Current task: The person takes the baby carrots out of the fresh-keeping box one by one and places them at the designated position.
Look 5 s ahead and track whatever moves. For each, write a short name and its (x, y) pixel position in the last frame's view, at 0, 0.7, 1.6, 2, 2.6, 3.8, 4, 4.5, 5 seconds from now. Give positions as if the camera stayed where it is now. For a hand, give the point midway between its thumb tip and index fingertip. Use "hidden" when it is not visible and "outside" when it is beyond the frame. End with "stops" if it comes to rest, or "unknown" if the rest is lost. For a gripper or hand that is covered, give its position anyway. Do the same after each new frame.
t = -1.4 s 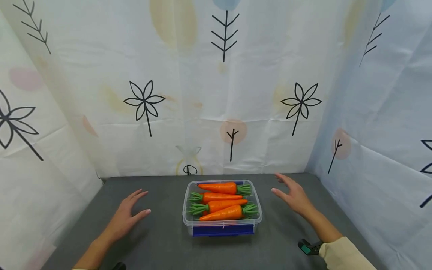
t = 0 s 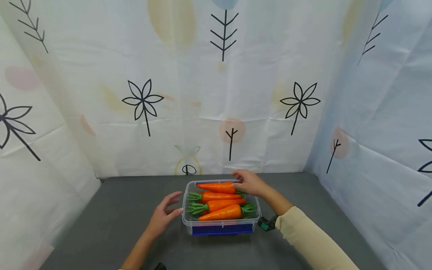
orange carrot with green top: (222, 187) (222, 190) (223, 190) (227, 183) (248, 168) (262, 190) (262, 190) (257, 191) (262, 191)
right hand: (230, 182) (225, 188) (227, 191) (231, 184) (253, 170) (266, 191) stops

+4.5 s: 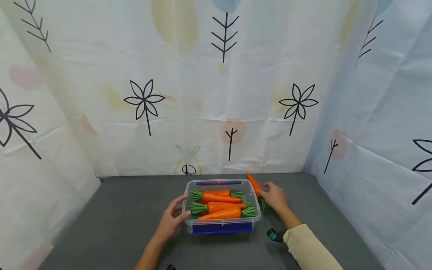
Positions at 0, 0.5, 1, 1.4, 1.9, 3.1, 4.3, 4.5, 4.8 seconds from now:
orange carrot with green top: (257, 188) (261, 187) (263, 186) (261, 187) (267, 194) stops
orange carrot with green top: (215, 199) (215, 199) (215, 199) (215, 199) (215, 199) (215, 197) (222, 190) (225, 187) (228, 182)
right hand: (261, 191) (264, 191) (265, 188) (266, 185) (257, 171) (214, 192) (223, 190) (226, 187) (230, 183)

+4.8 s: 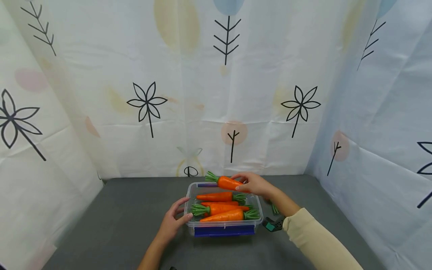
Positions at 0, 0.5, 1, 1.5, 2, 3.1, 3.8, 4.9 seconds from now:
orange carrot with green top: (230, 184) (241, 178) (259, 177) (269, 179) (275, 187) (277, 192) stops
right hand: (232, 185) (245, 180) (263, 178) (272, 182) (278, 189) (279, 191) (271, 177) (227, 195)

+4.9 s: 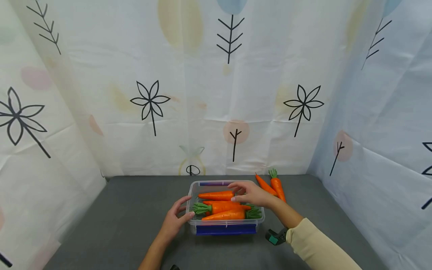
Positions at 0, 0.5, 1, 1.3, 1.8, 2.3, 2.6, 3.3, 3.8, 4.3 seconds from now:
orange carrot with green top: (230, 215) (230, 214) (229, 213) (228, 202) (233, 181) (254, 164) (268, 164) (287, 177) (289, 187) (288, 189)
right hand: (229, 194) (233, 213) (233, 213) (232, 203) (238, 184) (257, 169) (272, 168) (292, 183) (294, 193) (293, 193)

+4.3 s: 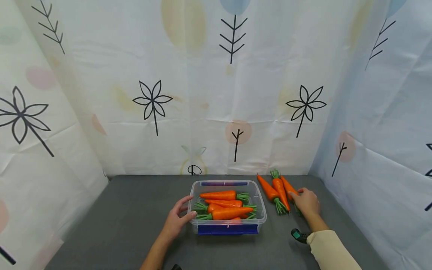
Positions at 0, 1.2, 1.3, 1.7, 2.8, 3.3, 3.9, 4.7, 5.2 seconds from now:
orange carrot with green top: (225, 214) (225, 214) (225, 214) (225, 214) (222, 215) (224, 213) (239, 191) (270, 177) (288, 175)
right hand: (295, 194) (264, 174) (258, 175) (240, 182) (222, 213) (225, 209) (241, 192) (272, 178) (291, 177)

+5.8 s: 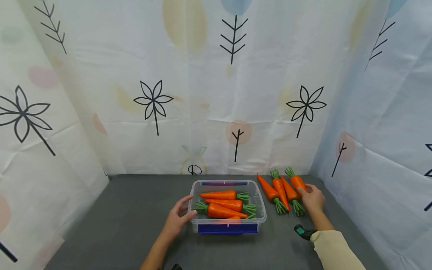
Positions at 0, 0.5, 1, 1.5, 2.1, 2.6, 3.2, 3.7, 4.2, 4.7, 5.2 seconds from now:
orange carrot with green top: (299, 184) (301, 192) (301, 193) stops
left hand: (192, 205) (192, 205) (192, 205) (192, 205) (192, 205) (192, 205) (200, 209) (211, 200) (220, 201) (218, 208) (216, 214)
right hand: (304, 188) (305, 194) (306, 194) (304, 187) (281, 183) (259, 187) (255, 191) stops

